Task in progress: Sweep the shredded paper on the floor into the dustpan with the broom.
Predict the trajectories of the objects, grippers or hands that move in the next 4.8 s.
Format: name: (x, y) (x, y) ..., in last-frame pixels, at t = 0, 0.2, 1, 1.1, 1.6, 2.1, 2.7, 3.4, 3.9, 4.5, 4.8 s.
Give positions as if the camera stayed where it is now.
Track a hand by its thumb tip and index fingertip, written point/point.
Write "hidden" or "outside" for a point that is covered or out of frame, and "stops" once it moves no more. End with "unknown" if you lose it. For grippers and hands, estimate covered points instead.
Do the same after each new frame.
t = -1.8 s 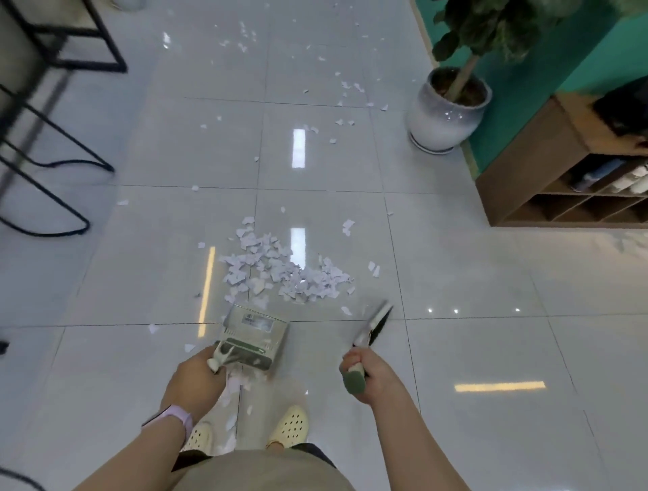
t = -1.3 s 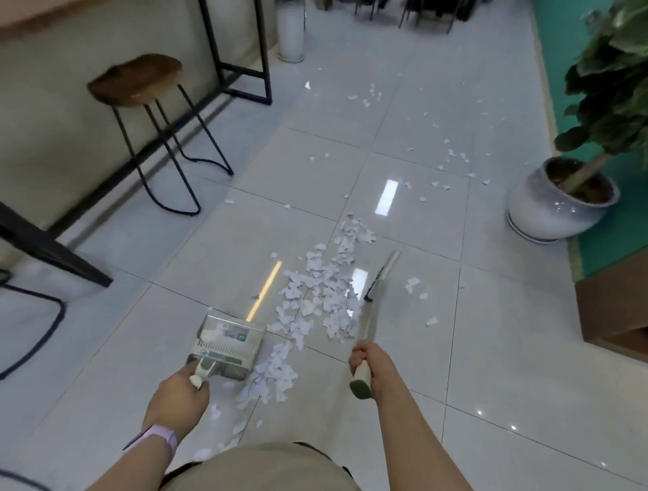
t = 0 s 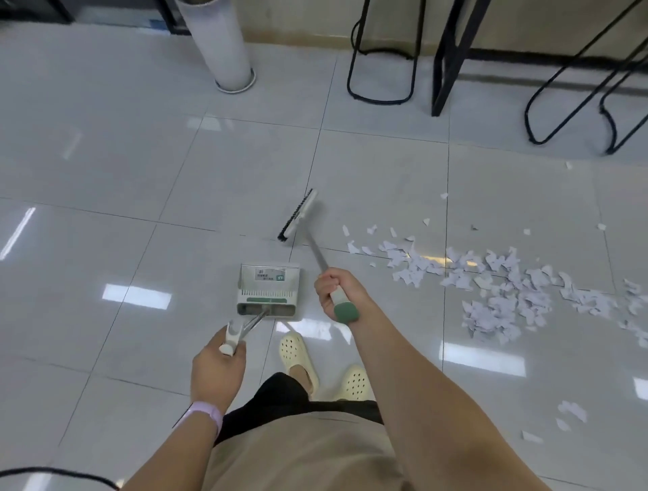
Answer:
white and green long-handled dustpan: (268, 291) (263, 314) (455, 288) (468, 283) (438, 229) (422, 186) (475, 147) (488, 119) (584, 109) (637, 71) (582, 40)
broom with green-tipped handle: (309, 238) (330, 263) (598, 275) (586, 256) (479, 185) (501, 176) outside (548, 91) outside outside (636, 19)
pile of shredded white paper: (501, 289) (501, 289) outside (569, 295) (569, 295) (569, 295) outside (605, 307) stops
left hand: (242, 339)/(241, 326) (234, 358)/(238, 345) (421, 304)/(429, 301) (429, 295)/(432, 294) (414, 259)/(418, 251) (400, 201)/(405, 196) (435, 158)/(441, 155) (470, 131)/(474, 129) (565, 110)/(569, 110) (606, 79)/(608, 81) (562, 39)/(565, 39)
right hand: (321, 280)/(329, 276) (339, 299)/(344, 296) (551, 311)/(550, 307) (554, 296)/(556, 292) (484, 222)/(493, 218) (526, 213)/(533, 217) (587, 185)/(588, 182) (563, 108)/(567, 107) outside outside (637, 54)/(640, 53)

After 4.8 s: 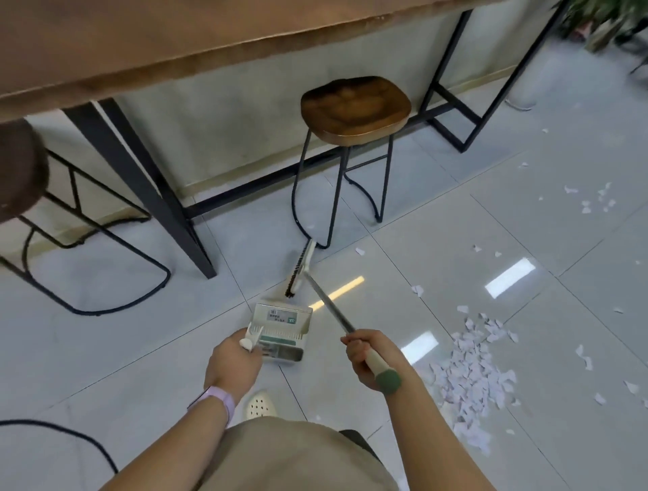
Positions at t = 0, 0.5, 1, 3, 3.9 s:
white and green long-handled dustpan: (279, 331) (218, 266) (235, 217) (249, 200) (322, 209)
broom with green-tipped handle: (318, 290) (263, 229) (288, 198) (332, 182) (410, 251)
left hand: (255, 347)/(258, 346) (193, 280)/(199, 281) (206, 231)/(207, 233) (222, 210)/(229, 206) (287, 210)/(290, 211)
right hand: (346, 341)/(348, 340) (273, 262)/(273, 262) (297, 212)/(292, 220) (349, 213)/(355, 211) (375, 278)/(378, 276)

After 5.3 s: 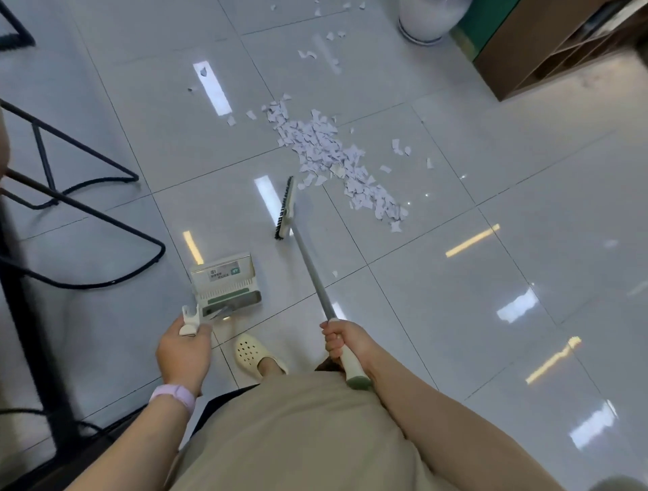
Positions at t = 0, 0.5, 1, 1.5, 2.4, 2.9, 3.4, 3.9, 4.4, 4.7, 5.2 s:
white and green long-handled dustpan: (226, 285) (353, 289) (371, 258) (279, 219) (296, 143) (348, 116) (361, 103) (409, 98) (423, 74) (398, 40) outside
broom with green-tipped handle: (306, 255) (470, 290) (492, 343) (341, 238) (449, 175) (447, 142) (413, 52) (493, 117) (495, 118) (429, 65) outside
pile of shredded white paper: (329, 154) (329, 154) (329, 154) (329, 154) (329, 154) (329, 154) (377, 15) (268, 108) stops
left hand: (203, 327)/(206, 329) (316, 325)/(310, 319) (341, 286)/(329, 268) (232, 241)/(232, 231) (284, 161)/(286, 153) (328, 133)/(334, 125) (345, 123)/(345, 110) (381, 96)/(383, 96) (396, 70)/(396, 71) (362, 35)/(363, 32) (353, 9)/outside
right hand: (324, 335)/(328, 329) (462, 379)/(460, 372) (464, 387)/(472, 385) (305, 256)/(315, 251) (446, 214)/(461, 220) (429, 168)/(438, 155) (432, 84)/(436, 88) (480, 149)/(496, 147) (482, 139)/(496, 135) (426, 91)/(439, 84) (448, 21)/(454, 33)

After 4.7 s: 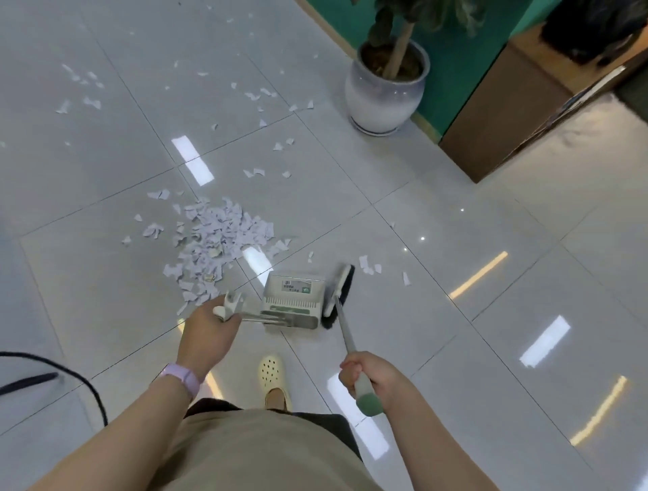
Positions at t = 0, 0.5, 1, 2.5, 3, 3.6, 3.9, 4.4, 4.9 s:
white and green long-handled dustpan: (294, 301) (222, 242) (351, 231) (373, 172) (322, 145) (245, 147) (253, 202) (280, 311) (255, 312)
broom with green-tipped handle: (343, 324) (320, 218) (500, 261) (486, 180) (367, 126) (261, 91) (260, 146) (285, 242) (225, 190)
pile of shredded white paper: (216, 243) (216, 243) (216, 243) (216, 243) (216, 243) (216, 243) (216, 243) (216, 243) (215, 200)
left hand: (239, 314)/(239, 311) (223, 277)/(227, 256) (328, 251)/(331, 246) (344, 172)/(336, 180) (290, 160)/(291, 164) (250, 177)/(273, 186) (294, 235)/(311, 231) (322, 310)/(327, 302) (287, 322)/(286, 322)
right hand: (343, 371)/(358, 364) (355, 278)/(370, 278) (498, 320)/(513, 314) (487, 211)/(494, 203) (394, 162)/(409, 153) (342, 96)/(341, 94) (321, 132)/(309, 124) (306, 215)/(297, 206) (269, 174)/(261, 165)

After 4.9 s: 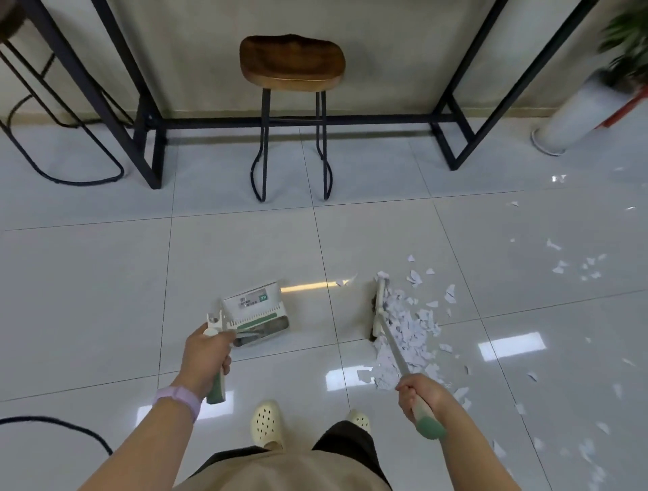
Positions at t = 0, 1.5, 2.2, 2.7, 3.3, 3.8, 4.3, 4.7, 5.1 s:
white and green long-handled dustpan: (255, 313) (413, 277) (373, 300) (418, 280) (391, 238) (363, 222) (423, 194) (483, 186) (516, 197)
broom with green-tipped handle: (389, 336) (491, 278) (441, 286) (569, 294) (450, 265) (409, 274) (501, 271) (560, 282) (494, 295)
pile of shredded white paper: (407, 332) (456, 339) (456, 339) (478, 336) (456, 309) (456, 309) (494, 307) (498, 308) (529, 306)
left hand: (231, 337)/(229, 335) (434, 215)/(433, 217) (360, 270)/(353, 273) (392, 261)/(388, 261) (385, 211)/(377, 210) (384, 205)/(376, 201) (426, 180)/(418, 175) (484, 186)/(483, 185) (511, 195)/(510, 197)
right hand: (397, 394)/(407, 387) (494, 197)/(496, 209) (471, 283)/(471, 277) (527, 317)/(525, 312) (466, 307)/(466, 309) (444, 313)/(442, 314) (474, 292)/(470, 295) (524, 289)/(526, 289) (475, 278)/(475, 277)

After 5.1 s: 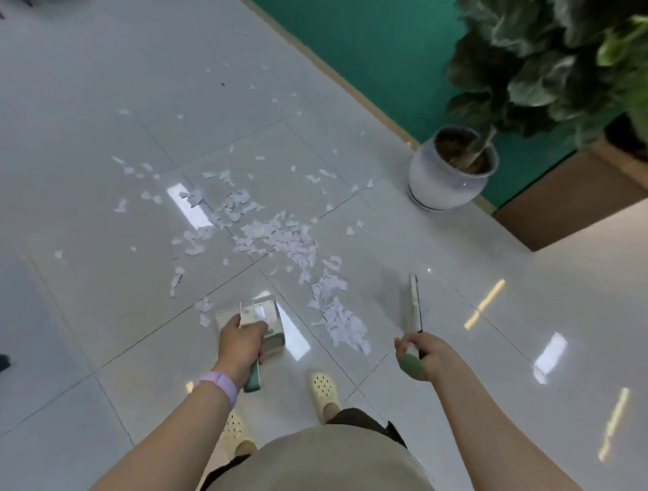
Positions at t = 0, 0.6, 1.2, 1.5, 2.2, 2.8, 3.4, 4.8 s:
white and green long-handled dustpan: (258, 319) (224, 319) (142, 322) (152, 306) (61, 350) outside (13, 433) (221, 221)
broom with green-tipped handle: (414, 317) (318, 355) (280, 278) (317, 326) (174, 269) (92, 401) (96, 291) (294, 189)
pile of shredded white paper: (287, 243) (287, 243) (219, 234) (202, 228) (165, 237) (90, 267) (102, 263) (242, 146)
left hand: (265, 327)/(258, 325) (206, 337)/(205, 333) (175, 329)/(171, 314) (170, 313)/(173, 304) (60, 380)/(64, 372) (33, 432)/(29, 416) (29, 460)/(25, 438) (206, 240)/(211, 230)
right hand: (401, 337)/(399, 337) (283, 390)/(288, 382) (292, 323)/(304, 320) (288, 341)/(306, 347) (181, 311)/(205, 306) (74, 419)/(101, 410) (107, 313)/(120, 309) (267, 219)/(269, 207)

